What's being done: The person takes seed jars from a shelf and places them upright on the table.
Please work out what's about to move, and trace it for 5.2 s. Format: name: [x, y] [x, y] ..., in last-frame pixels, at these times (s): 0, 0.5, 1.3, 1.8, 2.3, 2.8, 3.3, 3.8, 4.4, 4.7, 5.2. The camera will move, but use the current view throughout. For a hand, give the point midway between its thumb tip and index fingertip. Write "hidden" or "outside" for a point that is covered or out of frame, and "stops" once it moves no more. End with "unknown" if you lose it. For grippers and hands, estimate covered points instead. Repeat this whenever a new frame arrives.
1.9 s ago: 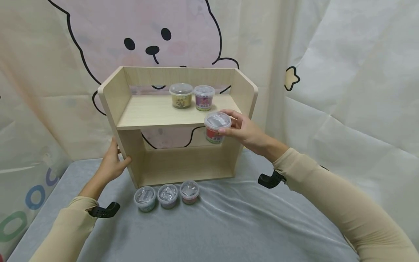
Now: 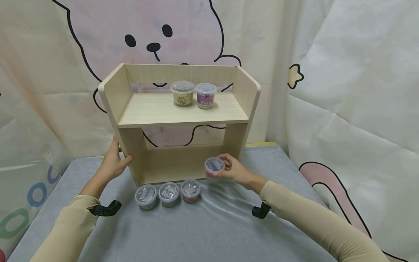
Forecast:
seed jar with red label: [214, 169] [212, 177] [210, 187] stops
right hand: [218, 167] [216, 176] [213, 186] [213, 183] [217, 172] [214, 158] [213, 145] [207, 124] [195, 97] [192, 91] [191, 85]

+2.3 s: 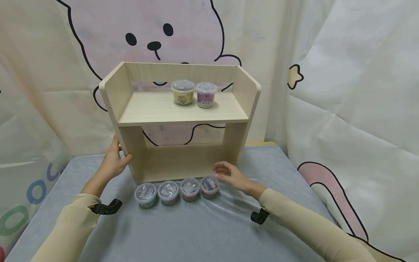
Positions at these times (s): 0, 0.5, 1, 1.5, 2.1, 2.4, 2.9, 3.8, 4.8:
right hand: [217, 172] [214, 157] [213, 144] [207, 124] [196, 96] [193, 90] [192, 85] [186, 86] [184, 90]

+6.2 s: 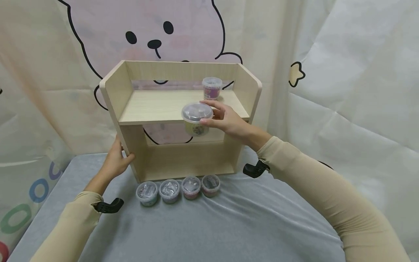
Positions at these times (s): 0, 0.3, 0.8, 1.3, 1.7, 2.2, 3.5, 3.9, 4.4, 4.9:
seed jar with yellow label: [197, 119] [203, 125] [212, 135] [218, 146] [224, 155] [229, 165] [231, 185] stops
right hand: [204, 111] [209, 118] [218, 130] [224, 141] [230, 151] [236, 163] [238, 184] [238, 184] [240, 172] [236, 160]

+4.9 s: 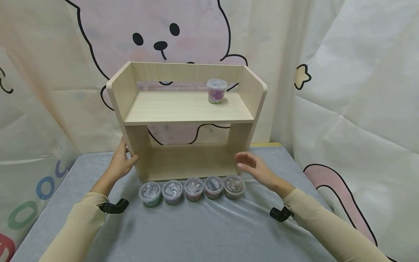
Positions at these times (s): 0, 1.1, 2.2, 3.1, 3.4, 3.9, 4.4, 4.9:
right hand: [240, 162] [230, 123] [227, 87] [224, 82] [222, 83] [219, 85] stops

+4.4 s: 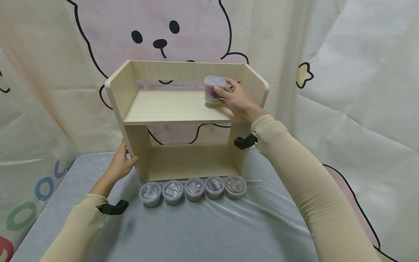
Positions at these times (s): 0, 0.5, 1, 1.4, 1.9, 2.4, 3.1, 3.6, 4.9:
seed jar with purple label: [214, 90] [213, 92] [217, 99] [223, 108] [232, 122] [240, 139] [248, 157] [253, 164] [255, 184]
right hand: [220, 82] [220, 85] [224, 92] [230, 101] [240, 116] [249, 135] [255, 153] [261, 162] [263, 182]

